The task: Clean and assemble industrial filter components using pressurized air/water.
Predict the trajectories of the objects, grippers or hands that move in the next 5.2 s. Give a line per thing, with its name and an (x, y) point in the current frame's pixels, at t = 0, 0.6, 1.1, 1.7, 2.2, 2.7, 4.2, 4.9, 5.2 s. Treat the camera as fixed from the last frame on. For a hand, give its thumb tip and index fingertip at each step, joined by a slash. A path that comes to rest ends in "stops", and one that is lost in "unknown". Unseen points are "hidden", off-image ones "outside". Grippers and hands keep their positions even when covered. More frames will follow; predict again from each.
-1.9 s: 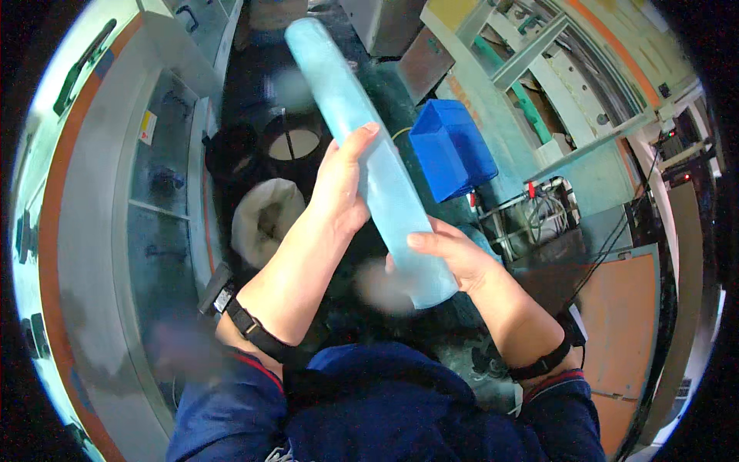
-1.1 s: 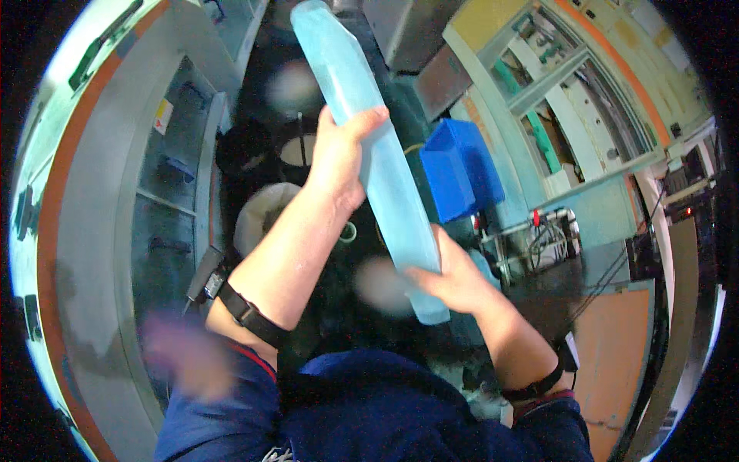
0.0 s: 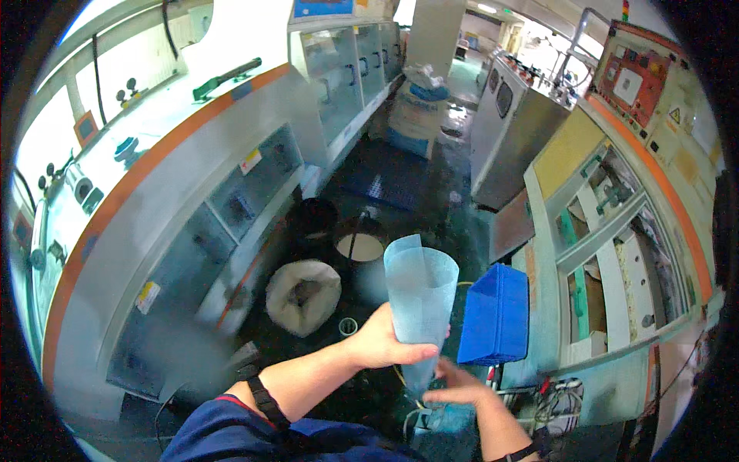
light blue rolled filter sleeve: (420, 310) (377, 266) (386, 264) (380, 309) (379, 316) (383, 346) hidden hidden hidden
pale green perforated filter tube: (348, 327) (348, 327) (348, 327) (348, 327) (348, 327) (348, 327) (348, 327) (324, 318) (308, 338)
left hand: (436, 355)/(441, 318) (397, 293)/(397, 260) (400, 277)/(393, 248) (376, 268)/(381, 269) (374, 282)/(374, 279) (379, 314)/(378, 311) (320, 341)/(321, 354) (329, 336)/(322, 300) (323, 369)/(302, 317)
right hand: (425, 396)/(427, 362) (383, 254)/(388, 211) (380, 257)/(388, 242) (386, 387)/(396, 366) (386, 387)/(391, 373) (393, 419)/(398, 406) (350, 335)/(352, 314) (338, 331)/(315, 309) (325, 356)/(302, 344)

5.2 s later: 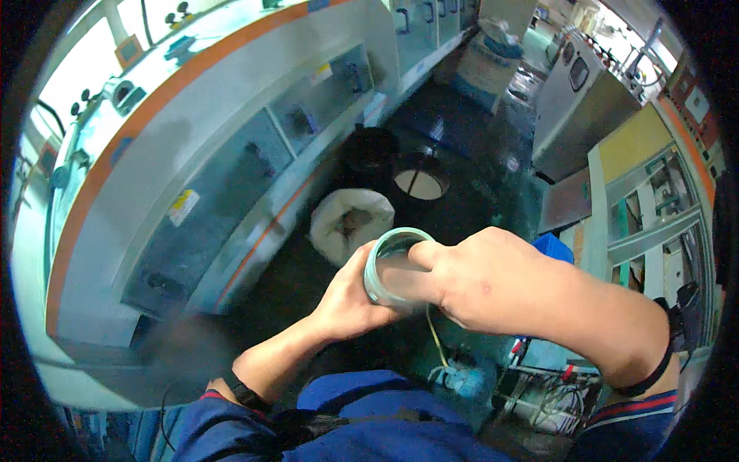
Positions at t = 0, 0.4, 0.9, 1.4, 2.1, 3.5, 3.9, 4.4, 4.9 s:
pale green perforated filter tube: (395, 270) (340, 305) (242, 286) (207, 227) (182, 224) (178, 220) (189, 227) (197, 233) (204, 249)
blue scalloped screw cap: (180, 49) (180, 49) (180, 49) (180, 49) (180, 49) (137, 202) (143, 202) (166, 206) (187, 211)
left hand: (406, 310)/(393, 245) (366, 344)/(338, 270) (257, 313)/(247, 247) (229, 253)/(199, 201) (213, 229)/(176, 208) (194, 234)/(159, 213) (204, 243)/(163, 219) (213, 247)/(171, 223) (225, 247)/(184, 221)
right hand: (435, 293)/(408, 274) (387, 348)/(362, 328) (249, 298)/(240, 298) (204, 264)/(197, 232) (177, 55)/(164, 35) (148, 215)/(96, 180) (148, 203)/(108, 176) (170, 210)/(132, 192) (171, 178)/(165, 175)

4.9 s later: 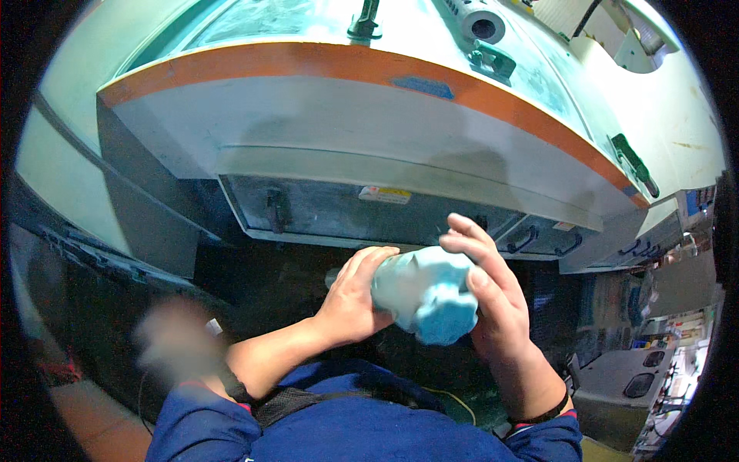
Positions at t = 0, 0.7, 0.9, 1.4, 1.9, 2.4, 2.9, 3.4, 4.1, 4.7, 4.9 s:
pale green perforated filter tube: (379, 285) (434, 229) (466, 225) (480, 213) (481, 199) (428, 181) (420, 201) (392, 221) (388, 237) (364, 238) (362, 239)
blue scalloped screw cap: (432, 293) (565, 91) (594, 22) outside outside (495, 10) (472, 121) (434, 181) (434, 192) (417, 201) (451, 200)
left hand: (398, 312)/(397, 250) (494, 262)/(466, 146) (555, 268)/(539, 107) (591, 244)/(548, 82) (572, 239)/(537, 92) (492, 182)/(461, 89) (458, 227)/(424, 140) (416, 251)/(386, 190) (407, 264)/(381, 199) (394, 262)/(363, 199) (390, 269)/(365, 187)
right hand: (470, 273)/(455, 228) (610, 187)/(554, 55) (684, 126)/outside unknown

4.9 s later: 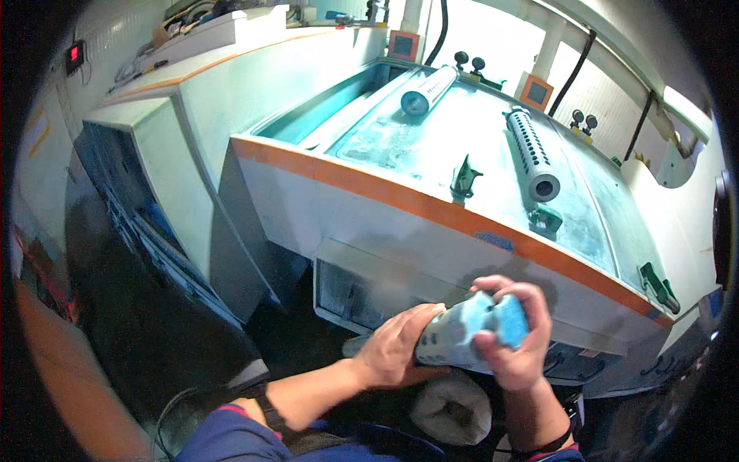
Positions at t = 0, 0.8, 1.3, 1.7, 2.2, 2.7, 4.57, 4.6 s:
pale green perforated filter tube: (430, 340) (422, 98) (469, 110) (483, 98) (465, 83) (465, 83) hidden hidden
blue scalloped screw cap: (493, 325) (494, 64) (500, 96) (499, 89) (478, 73) (478, 73) hidden hidden
grey perforated filter tube with cap: (531, 152) (531, 152) (531, 152) (531, 152) (531, 152) (571, 147) hidden hidden
left hand: (440, 365)/(440, 306) (418, 117)/(395, 84) (429, 145)/(443, 121) (462, 128)/(457, 119) (539, 135)/(503, 128) (546, 150)/(565, 123) unknown
right hand: (472, 338)/(499, 296) (566, 234)/(568, 231) (571, 244)/(576, 237) (575, 246)/(580, 237) (572, 241)/(576, 231) (565, 236)/(571, 242) unknown

